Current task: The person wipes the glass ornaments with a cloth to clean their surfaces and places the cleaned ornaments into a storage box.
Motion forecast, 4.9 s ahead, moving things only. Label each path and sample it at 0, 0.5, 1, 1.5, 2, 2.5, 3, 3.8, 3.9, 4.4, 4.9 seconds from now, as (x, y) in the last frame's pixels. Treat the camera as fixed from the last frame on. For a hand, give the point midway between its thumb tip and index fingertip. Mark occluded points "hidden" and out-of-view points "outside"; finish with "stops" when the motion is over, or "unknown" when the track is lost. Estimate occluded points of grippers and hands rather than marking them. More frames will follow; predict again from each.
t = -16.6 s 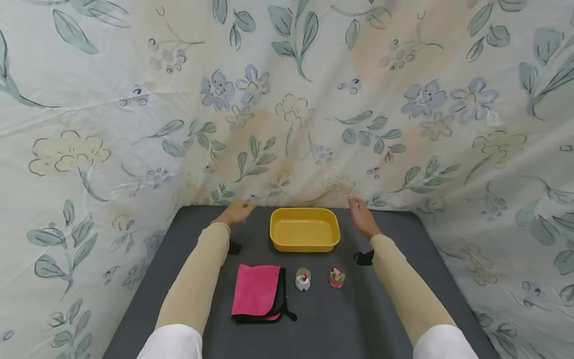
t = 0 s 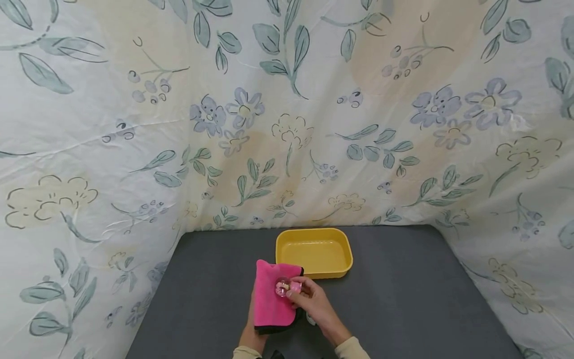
left hand: (268, 305) (273, 281) (275, 281) (274, 278) (273, 276) (273, 275) (274, 277) (279, 279) (280, 279) (281, 277) (282, 275)

